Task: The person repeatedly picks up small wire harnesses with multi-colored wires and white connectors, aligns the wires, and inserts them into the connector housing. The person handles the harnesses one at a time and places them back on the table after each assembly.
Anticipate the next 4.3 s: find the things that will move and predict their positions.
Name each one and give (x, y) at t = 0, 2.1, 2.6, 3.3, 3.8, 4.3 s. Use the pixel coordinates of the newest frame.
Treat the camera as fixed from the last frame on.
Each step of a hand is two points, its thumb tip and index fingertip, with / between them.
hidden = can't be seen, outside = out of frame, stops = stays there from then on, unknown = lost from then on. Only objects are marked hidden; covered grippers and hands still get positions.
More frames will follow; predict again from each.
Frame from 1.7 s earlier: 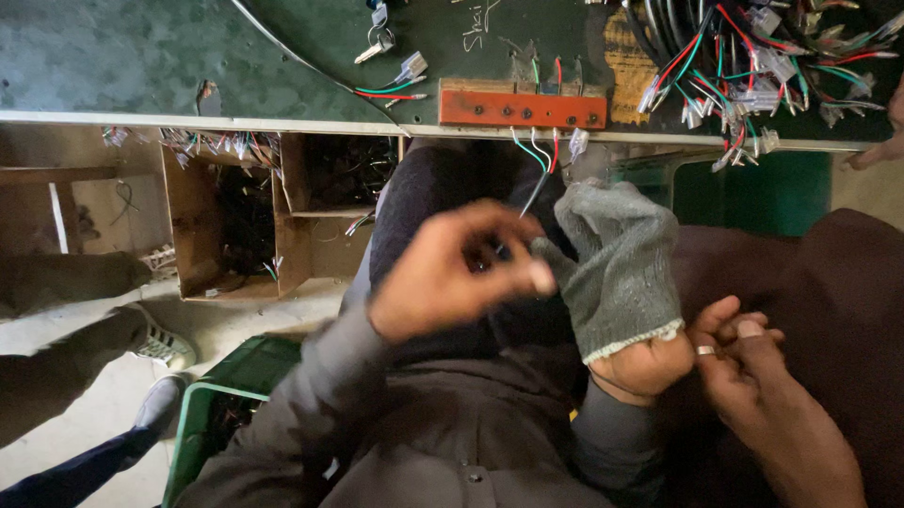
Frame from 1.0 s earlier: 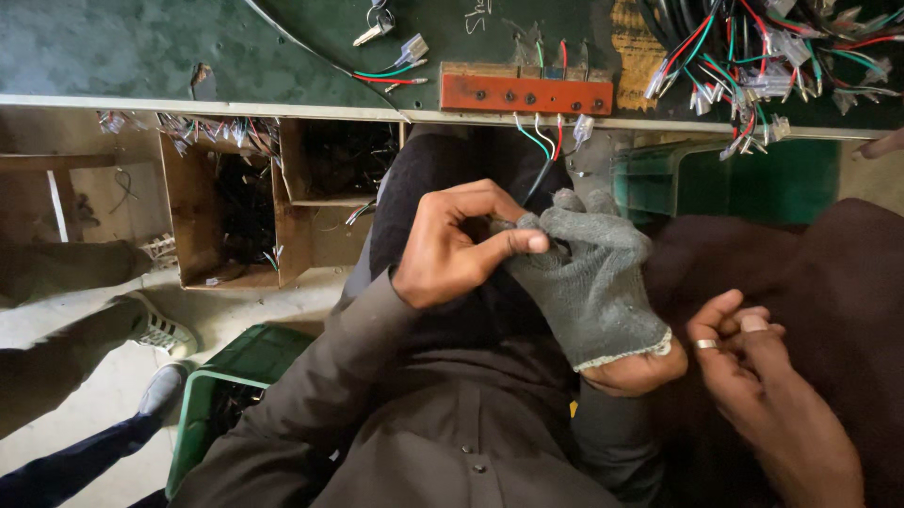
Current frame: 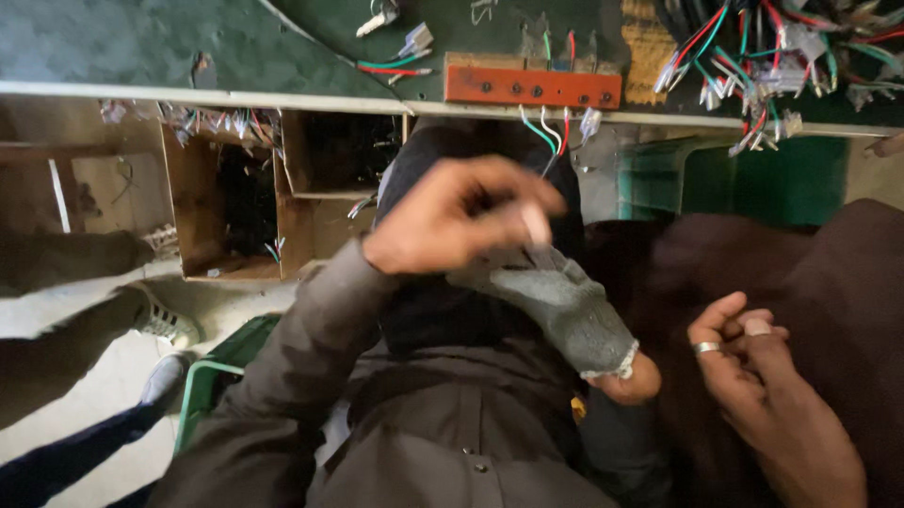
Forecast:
grey knit glove: (558, 303) (305, 55) hidden hidden hidden hidden
black key switch wire harness: (551, 164) (551, 164) (551, 164) (529, 222) (519, 227) (492, 196)
left hand: (524, 203)/(528, 205) (256, 123)/(255, 101) (360, 181)/(349, 172) (527, 118)/(539, 137) (511, 317)/(522, 296) (520, 273)/(522, 251)
right hand: (750, 351)/(769, 337) (580, 233)/(573, 231) (569, 220)/(561, 216) (527, 281)/(527, 264) (518, 293)/(518, 265) (517, 286)/(522, 280)

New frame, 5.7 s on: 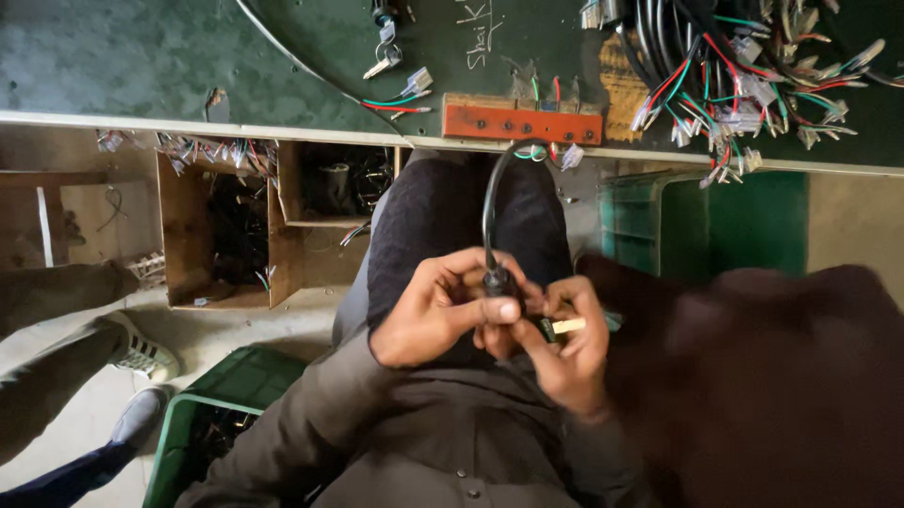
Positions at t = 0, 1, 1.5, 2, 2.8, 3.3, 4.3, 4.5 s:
black key switch wire harness: (489, 233) (551, 277) hidden hidden hidden hidden hidden hidden
black key switch wire harness: (292, 58) (292, 58) (292, 58) (372, 153) (499, 303) (527, 331) (513, 338) (529, 355)
left hand: (511, 297)/(517, 280) (512, 361)/(523, 356) (385, 112)/(397, 125) unknown
right hand: (519, 313)/(545, 313) (547, 349)/(571, 298) (740, 70)/(748, 72) (621, 221)/(624, 203) (522, 340)/(533, 314) (557, 324)/(557, 312) (541, 345)/(538, 330) (538, 363)/(542, 340)

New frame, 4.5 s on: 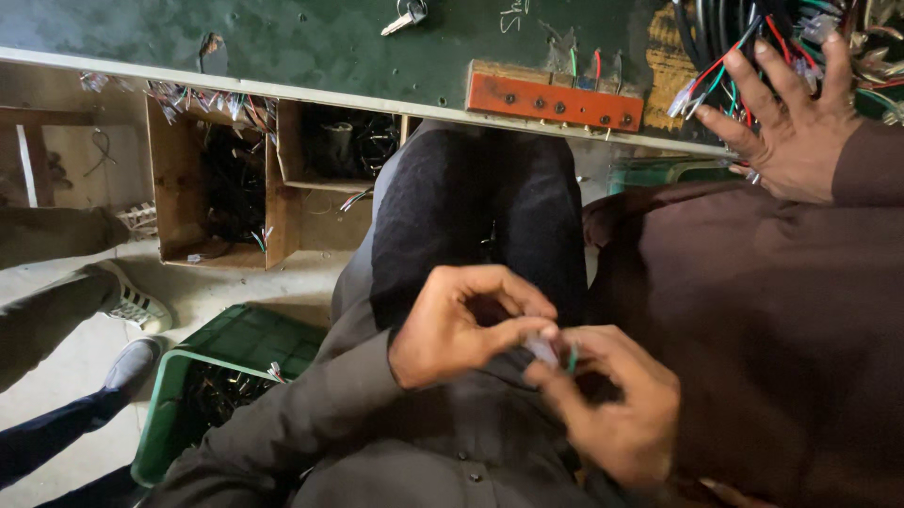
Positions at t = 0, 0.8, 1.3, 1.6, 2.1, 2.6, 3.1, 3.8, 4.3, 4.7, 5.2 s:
black key switch wire harness: (548, 350) (526, 245) (520, 240) (536, 211) (544, 204) (551, 188) (544, 206) (544, 203) (568, 233) (532, 237) (511, 213)
left hand: (539, 324)/(546, 310) (529, 167)/(536, 160) (534, 157)/(538, 158) (548, 164)/(554, 179) (555, 168)/(558, 183) (557, 157)/(551, 184) (557, 154)/(544, 185) (549, 148)/(557, 172) (520, 266)/(542, 262) (509, 296)/(523, 277) (527, 258)/(530, 232)
right hand: (547, 355)/(553, 331) (562, 161)/(572, 177) (564, 153)/(569, 160) (578, 158)/(574, 166) (576, 157)/(572, 173) (584, 134)/(597, 134) (598, 152)/(593, 158) (516, 246)/(525, 242) (532, 267)/(538, 256) (501, 320)/(499, 294) (510, 289)/(509, 302)

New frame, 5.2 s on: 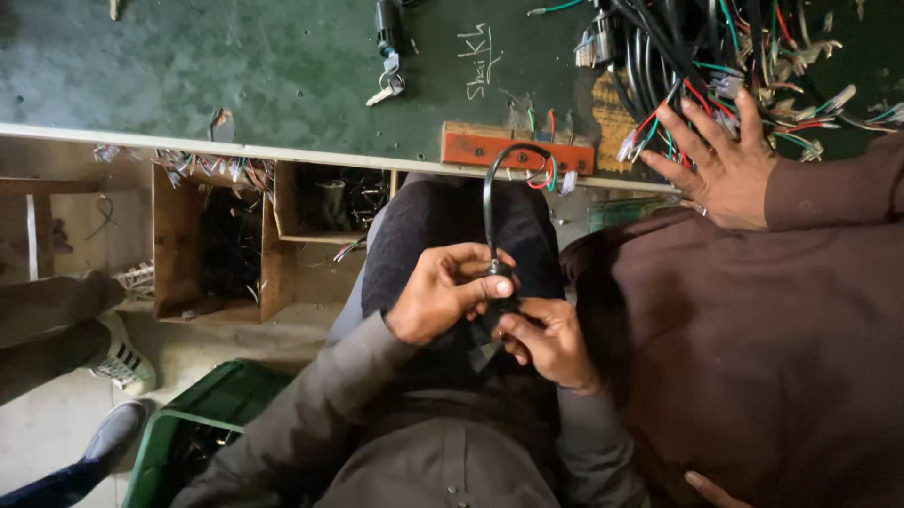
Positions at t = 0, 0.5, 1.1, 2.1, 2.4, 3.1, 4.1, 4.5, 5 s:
black key switch wire harness: (492, 243) (518, 244) (516, 244) (517, 244) (520, 241) (520, 247) (534, 241) stops
left hand: (509, 284)/(511, 261) (526, 185)/(539, 191) (527, 179)/(538, 191) (541, 184)/(551, 192) (545, 185)/(552, 193) (528, 300)/(541, 292) (518, 266)/(535, 247) (538, 194)/(552, 198) (511, 198)/(519, 184)
right hand: (495, 315)/(495, 327) (524, 301)/(526, 316) (524, 303)/(529, 321) (527, 301)/(532, 317) (531, 301)/(529, 313) (526, 316)/(510, 326) (536, 295)/(536, 305) stops

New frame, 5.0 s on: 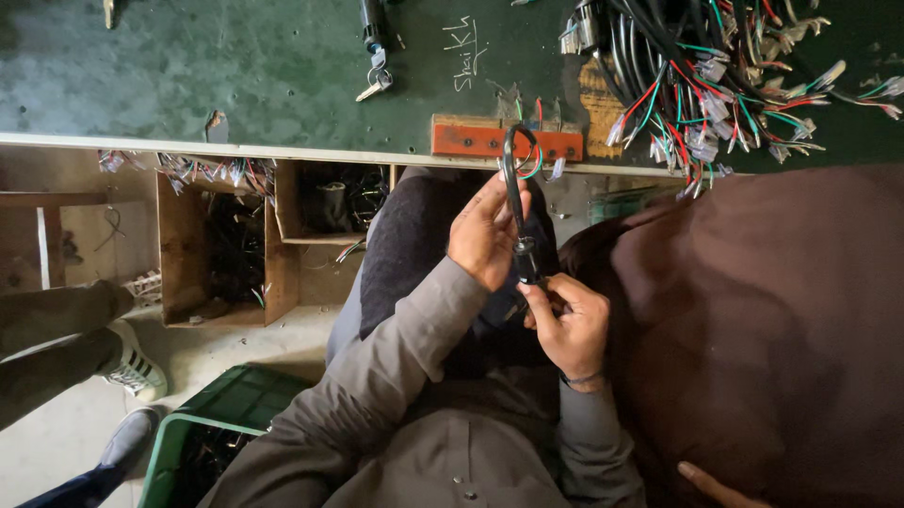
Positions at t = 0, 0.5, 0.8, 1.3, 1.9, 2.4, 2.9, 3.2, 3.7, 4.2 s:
left hand: (502, 189)/(510, 175) (515, 186)/(524, 174) (525, 182)/(531, 176) (529, 181)/(526, 176) (531, 175)/(524, 178) (527, 261)/(537, 244) (535, 260)/(542, 234) (519, 210)/(531, 202) (529, 175)/(540, 178) (519, 264)/(532, 245)
right hand: (524, 284)/(529, 297) (526, 286)/(528, 294) (526, 286)/(529, 294) (528, 286)/(528, 291) (531, 284)/(534, 295) (523, 278)/(524, 292) (522, 270)/(529, 280) (526, 267)/(531, 274) (525, 268)/(530, 275) (524, 278)/(522, 296)

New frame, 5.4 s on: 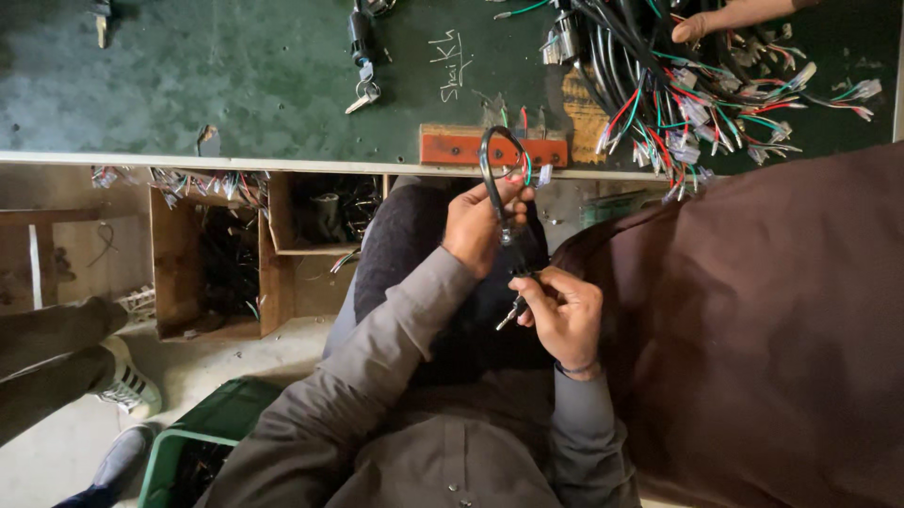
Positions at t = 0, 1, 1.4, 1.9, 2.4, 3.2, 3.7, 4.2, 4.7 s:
black key switch wire harness: (504, 230) (499, 226) (502, 227) (518, 231) (501, 245) (465, 270) (503, 326) (514, 331) (516, 347)
left hand: (515, 183)/(525, 185) (496, 172)/(502, 184) (494, 174)/(500, 184) (509, 240)/(528, 233) (517, 272)/(525, 256) (449, 277)/(467, 253) (497, 313)/(500, 300) (506, 339)/(509, 323) (503, 345)/(502, 327)
right hand: (521, 279)/(517, 288) (517, 281)/(516, 289) (519, 279)/(518, 289) (512, 278)/(519, 288) (511, 296)/(510, 305) (476, 325)/(469, 287) (525, 318)/(524, 298) (532, 325)/(529, 311) (525, 327)/(526, 319)

